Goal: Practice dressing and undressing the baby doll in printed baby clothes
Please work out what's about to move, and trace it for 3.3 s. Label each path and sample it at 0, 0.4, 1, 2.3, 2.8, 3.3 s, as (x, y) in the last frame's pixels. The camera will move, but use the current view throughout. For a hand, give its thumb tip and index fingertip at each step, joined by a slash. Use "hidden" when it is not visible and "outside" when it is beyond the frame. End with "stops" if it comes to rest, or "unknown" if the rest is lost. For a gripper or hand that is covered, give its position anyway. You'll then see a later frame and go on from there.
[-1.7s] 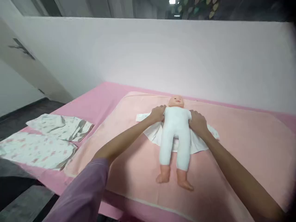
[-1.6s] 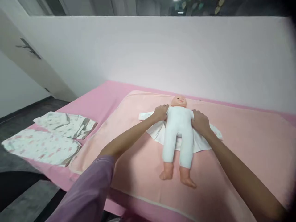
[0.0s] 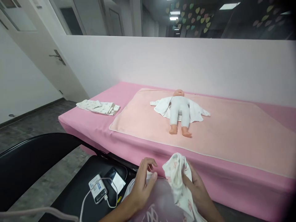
white baby pants with pink print: (180, 182) (176, 179) (186, 118) (198, 108) (199, 112) (197, 111)
left hand: (159, 176)/(160, 170) (175, 164)/(175, 151) (199, 82)/(191, 89) (195, 73)/(192, 76) (195, 82)/(188, 83) (199, 83)/(192, 85)
right hand: (185, 162)/(177, 157) (181, 163)/(183, 146) (200, 88)/(206, 88) (215, 78)/(219, 86) unknown

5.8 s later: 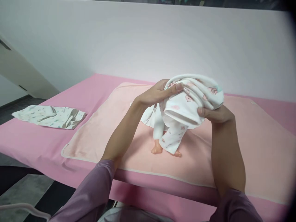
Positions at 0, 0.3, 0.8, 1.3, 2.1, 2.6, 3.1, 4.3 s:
white baby pants with pink print: (187, 108) (179, 122) (168, 161) (162, 160) (167, 153) (167, 155) (165, 153) (167, 148)
baby doll: (160, 126) (160, 126) (160, 126) (166, 119) (167, 114) stops
left hand: (185, 87)/(181, 95) (171, 121)/(173, 114) (166, 159)/(166, 146) (155, 146)/(157, 147) (181, 129)/(178, 134) (176, 133)/(178, 127) (169, 138)/(173, 134) (171, 136)/(175, 133)
right hand: (196, 111)/(184, 98) (191, 121)/(181, 118) (174, 148)/(170, 145) (161, 147)/(159, 139) (180, 128)/(172, 126) (176, 138)/(173, 138) (178, 139)/(170, 135) (176, 150)/(169, 147)

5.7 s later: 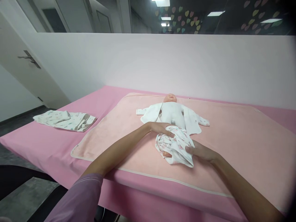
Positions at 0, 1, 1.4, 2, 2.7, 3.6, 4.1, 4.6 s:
white baby pants with pink print: (176, 146) (178, 147) (183, 157) (179, 154) (178, 147) (172, 148) (171, 144) (172, 139)
left hand: (173, 141)/(182, 136) (182, 145)/(184, 140) (185, 154)/(189, 145) (180, 146)/(188, 141) (177, 143)/(183, 133) (172, 126)/(166, 132) (168, 127)/(164, 130) (168, 120)/(165, 122)
right hand: (185, 148)/(174, 144) (183, 142)/(181, 137) (190, 160)/(192, 158) (186, 151)/(182, 142) (188, 143)/(187, 141) (179, 136)/(182, 139) (177, 131)/(182, 134) (180, 122)/(185, 128)

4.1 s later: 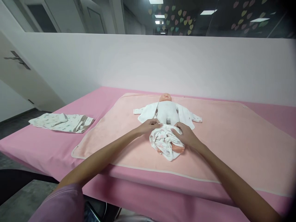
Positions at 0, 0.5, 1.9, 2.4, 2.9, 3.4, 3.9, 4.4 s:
white baby pants with pink print: (166, 141) (168, 136) (168, 129) (167, 127) (168, 128) (165, 126) stops
left hand: (164, 125)/(160, 128) (163, 118)/(161, 121) (161, 109)/(157, 114) (159, 106)/(157, 111) (161, 106)/(162, 112) (160, 104)/(159, 109) (160, 104)/(163, 110) (161, 104)/(162, 110)
right hand: (172, 128)/(176, 131) (175, 120)/(179, 125) unknown

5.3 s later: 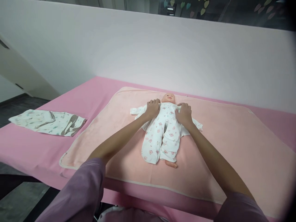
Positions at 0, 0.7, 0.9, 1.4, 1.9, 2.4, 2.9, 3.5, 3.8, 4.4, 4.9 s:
left hand: (160, 107)/(160, 106) (149, 163)/(147, 157) (144, 163)/(146, 159) (158, 173)/(156, 164) (165, 164)/(164, 161) (147, 138)/(150, 134) (150, 131)/(152, 133) (154, 134)/(154, 134) (156, 134)/(158, 133) (163, 156)/(157, 152) (158, 145)/(157, 142)
right hand: (176, 110)/(177, 109) (162, 163)/(160, 164) (162, 161)/(162, 162) (174, 170)/(177, 161) (179, 170)/(184, 171) (189, 154)/(185, 147) (181, 137)/(181, 140) (180, 140)/(178, 141) (177, 140)/(173, 137) (167, 154)/(166, 146) (188, 149)/(182, 150)

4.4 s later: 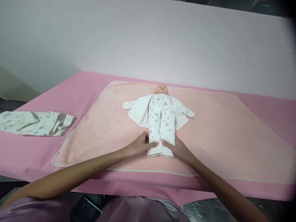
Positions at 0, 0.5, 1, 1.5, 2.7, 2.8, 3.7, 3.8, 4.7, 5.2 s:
white baby pants with pink print: (161, 122) (163, 123) (160, 123) (160, 123) (159, 135) stops
left hand: (159, 143)/(153, 140) (152, 132)/(152, 130) (149, 167)/(156, 147) (148, 167)/(155, 148) (136, 111)/(127, 113) (137, 110)/(128, 113) (150, 118)/(150, 117) (154, 106)/(153, 107) (161, 109)/(158, 111) (159, 110)/(157, 112)
right hand: (162, 141)/(161, 134) (181, 133)/(175, 136) (174, 158)/(171, 143) (170, 161)/(167, 147) (183, 121)/(188, 121) (181, 119)/(186, 121) (167, 109)/(169, 110) (161, 105)/(165, 108) (163, 107)/(163, 107) (164, 108)/(164, 108)

